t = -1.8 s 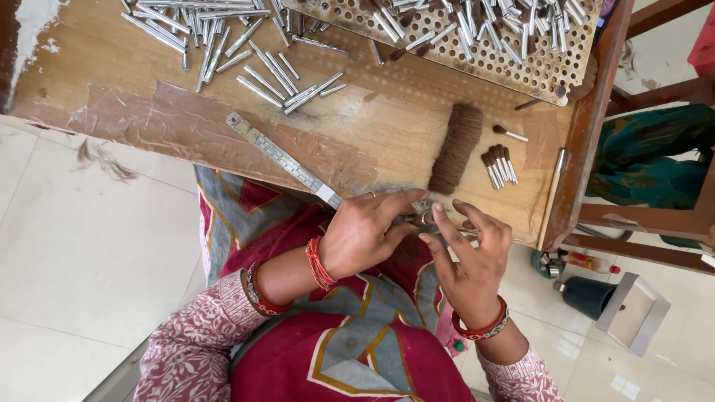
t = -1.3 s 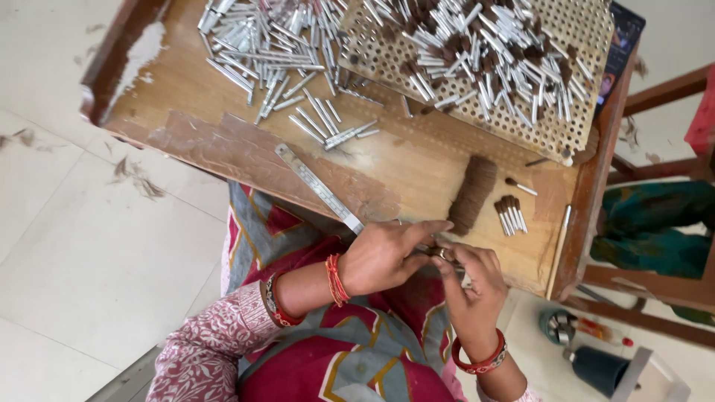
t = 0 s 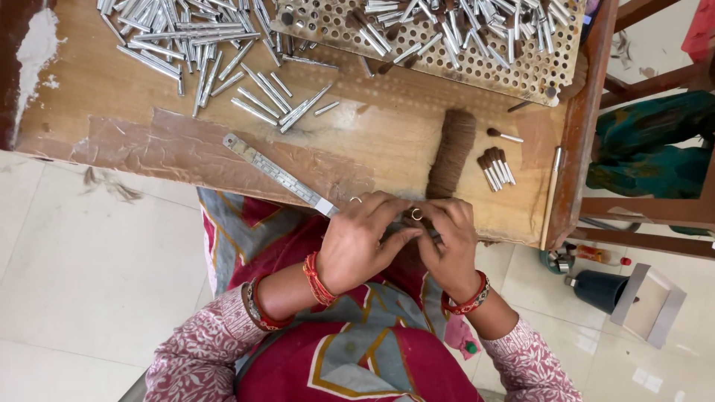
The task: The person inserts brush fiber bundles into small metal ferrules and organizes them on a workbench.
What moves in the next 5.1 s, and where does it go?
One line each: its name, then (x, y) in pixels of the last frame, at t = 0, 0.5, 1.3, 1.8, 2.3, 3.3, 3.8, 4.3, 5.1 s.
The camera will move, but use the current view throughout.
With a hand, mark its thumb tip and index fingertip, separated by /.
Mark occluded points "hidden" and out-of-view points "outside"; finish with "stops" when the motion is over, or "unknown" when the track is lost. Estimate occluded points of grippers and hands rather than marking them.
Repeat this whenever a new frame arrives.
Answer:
short silver ferrule: (326, 108) (326, 108) (326, 108) (326, 108) (326, 108) (326, 108) (326, 108) (360, 162) (417, 249)
small tuft of brown brush fibers: hidden hidden hidden (418, 218) (425, 244) (427, 256) (415, 259) (418, 255) (424, 250)
left hand: (414, 232)/(405, 204) (417, 231)/(408, 205) (406, 226)/(407, 209) (409, 233)/(407, 210) (413, 242)/(424, 250) (416, 258)/(412, 256) (413, 264)/(409, 263) (320, 113)/(322, 102) (405, 237)/(407, 233)
right hand: (421, 227)/(419, 204) (425, 230)/(421, 208) (416, 225)/(420, 200) (425, 220)/(426, 211) (436, 246)/(435, 237) (421, 275)/(427, 242) (427, 265)/(422, 249) (429, 257)/(426, 244) (432, 256)/(435, 248)

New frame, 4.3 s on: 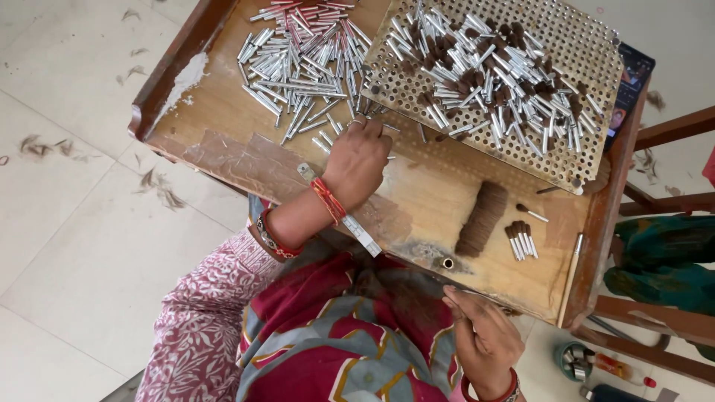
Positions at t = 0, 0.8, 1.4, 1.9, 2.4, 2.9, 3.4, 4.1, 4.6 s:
short silver ferrule: (406, 203) (444, 289) (444, 294) (447, 280) (446, 284) (449, 284) (452, 284) (450, 280) (436, 261)
small tuft of brown brush fibers: (444, 296) (450, 292) (449, 298) (452, 284) hidden hidden hidden hidden hidden
left hand: (376, 159)/(380, 152) (434, 277)/(436, 274) (435, 280)/(436, 279) (435, 270)/(432, 266) (435, 272)/(435, 268) (438, 278)/(436, 267) (437, 277)/(438, 272) (434, 273)/(435, 268) (432, 265)/(438, 257)
right hand: (454, 299)/(453, 286) (457, 299)/(460, 292) (454, 298)/(459, 291) (453, 289)/(459, 272) (451, 296)/(456, 274) (458, 299)/(461, 279) (451, 302)/(472, 277) (447, 301)/(462, 273) (505, 274)/(519, 259)

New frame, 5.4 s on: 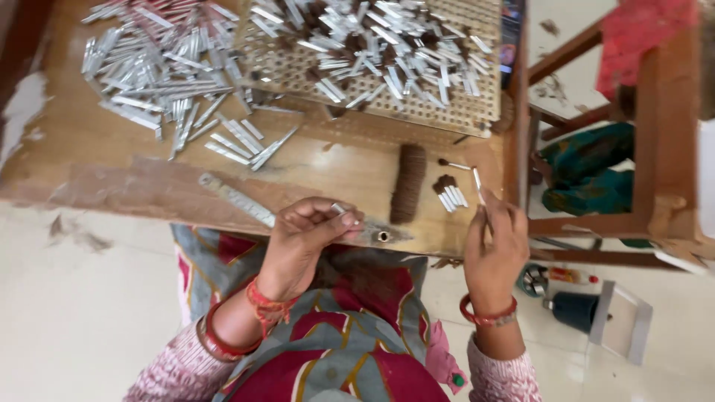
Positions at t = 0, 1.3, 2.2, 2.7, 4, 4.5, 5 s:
short silver ferrule: (344, 214) (353, 211) (384, 256) (385, 259) (327, 255) (324, 255) (342, 259)
small tuft of brown brush fibers: hidden (352, 200) hidden hidden (314, 248) (311, 249) (336, 252)
wooden stick with metal tip: (484, 207) hidden (503, 212) stops
left hand: (343, 218)/(346, 211) (349, 221)/(350, 207) (383, 265)/(378, 255) (383, 269)/(380, 257) (272, 261)/(282, 231) (275, 261)/(284, 233) (334, 271)/(326, 254)
right hand: (481, 212)/(488, 190) (444, 252)/(435, 225) (388, 258)/(389, 246) (397, 256)/(397, 248) (327, 261)/(326, 250) (327, 263)/(321, 251) (350, 275)/(355, 264)

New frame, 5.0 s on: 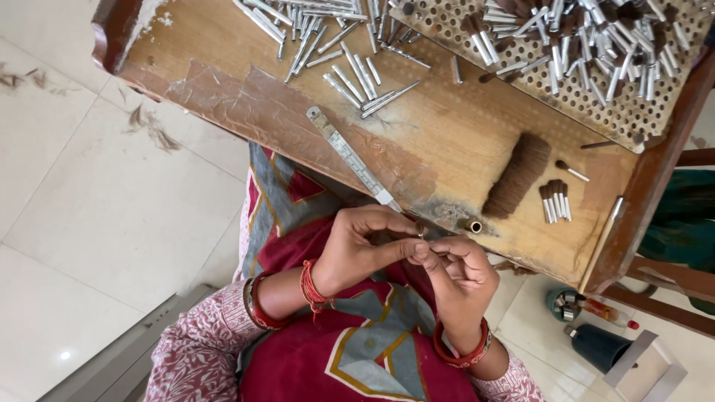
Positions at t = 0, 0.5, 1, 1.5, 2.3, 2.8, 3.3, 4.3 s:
short silver ferrule: (421, 237) (448, 247) (476, 257) (576, 174) stops
small tuft of brown brush fibers: (419, 228) (465, 207) (512, 186) (558, 165) stops
small tuft of brown brush fibers: hidden hidden hidden hidden hidden (503, 228) (489, 230) (483, 254)
left hand: (417, 247)/(413, 227) (452, 261)/(450, 252) (482, 263)/(479, 252) (508, 190)/(555, 159) (494, 212)/(549, 152) (496, 212)/(546, 152) (496, 208)/(558, 154) (471, 260)/(476, 249)
right hand: (425, 255)/(435, 246) (465, 253)/(466, 239) (496, 258)/(499, 253) (523, 250)/(512, 225) (501, 238)/(503, 229) (505, 243)/(504, 229) (499, 244)/(500, 233) (484, 264)/(490, 257)

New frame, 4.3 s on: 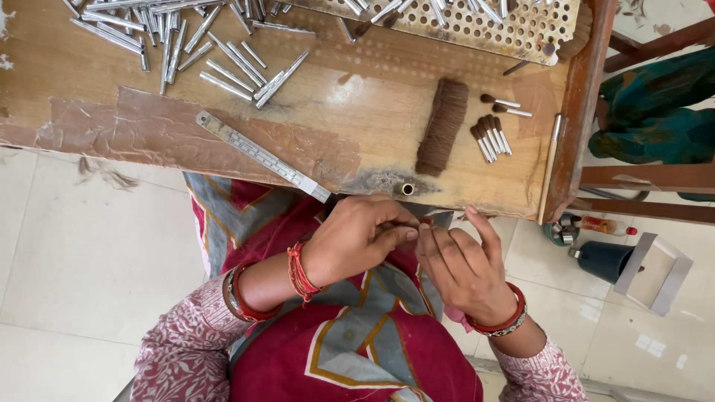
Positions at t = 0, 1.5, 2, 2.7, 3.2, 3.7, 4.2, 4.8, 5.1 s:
small brass cylindrical mold: (408, 190) (414, 206) (413, 212) (412, 214) (410, 204) (408, 204) (408, 207) (406, 201) (407, 200)
small tuft of brown brush fibers: (422, 224) (413, 201) hidden hidden hidden hidden hidden hidden hidden
left hand: (410, 234)/(414, 221) (397, 212)/(408, 195) (400, 220)/(410, 195) (393, 223)/(403, 177) (299, 143)/(290, 118) (371, 208)/(364, 189) (404, 219)/(393, 195) (398, 214)/(393, 196) (395, 213)/(394, 195)
right hand: (427, 234)/(429, 225) (426, 210)/(427, 201) (413, 227)/(428, 195) (407, 231)/(432, 189) (401, 211)/(405, 196) (401, 207)/(403, 191) (415, 215)/(410, 193) (410, 212)/(408, 192) (405, 222)/(410, 186)

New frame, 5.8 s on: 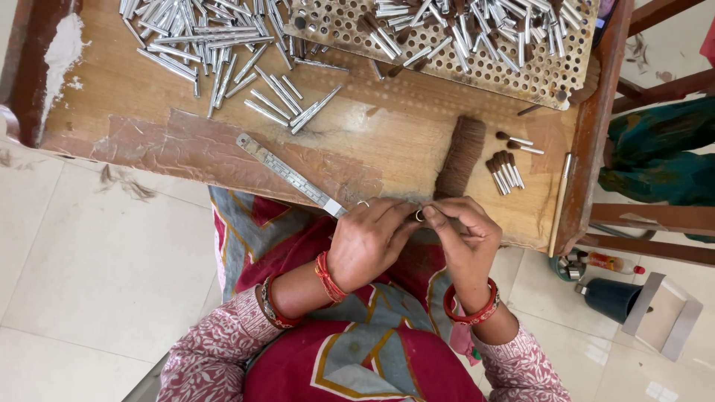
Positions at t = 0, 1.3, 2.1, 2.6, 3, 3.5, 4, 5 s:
short silver ferrule: (377, 69) (377, 69) (377, 69) (393, 134) (409, 194) (431, 283) (423, 252) (420, 263)
small tuft of brown brush fibers: (422, 213) (423, 240) (415, 253) (420, 242) (425, 232) (432, 219) (433, 249) (427, 264)
left hand: (415, 227)/(411, 209) (404, 238)/(406, 239) (410, 257)/(410, 258) (364, 115)/(379, 87) (366, 129)/(364, 121) (425, 290)/(422, 273) (412, 239)/(411, 234) (408, 248)/(411, 249)
right hand: (429, 215)/(428, 207) (429, 259)/(426, 250) (423, 265)/(421, 249) (433, 266)/(432, 253) (442, 266)/(443, 255) (448, 224)/(450, 212) (444, 256)/(447, 248) (432, 266)/(436, 256)

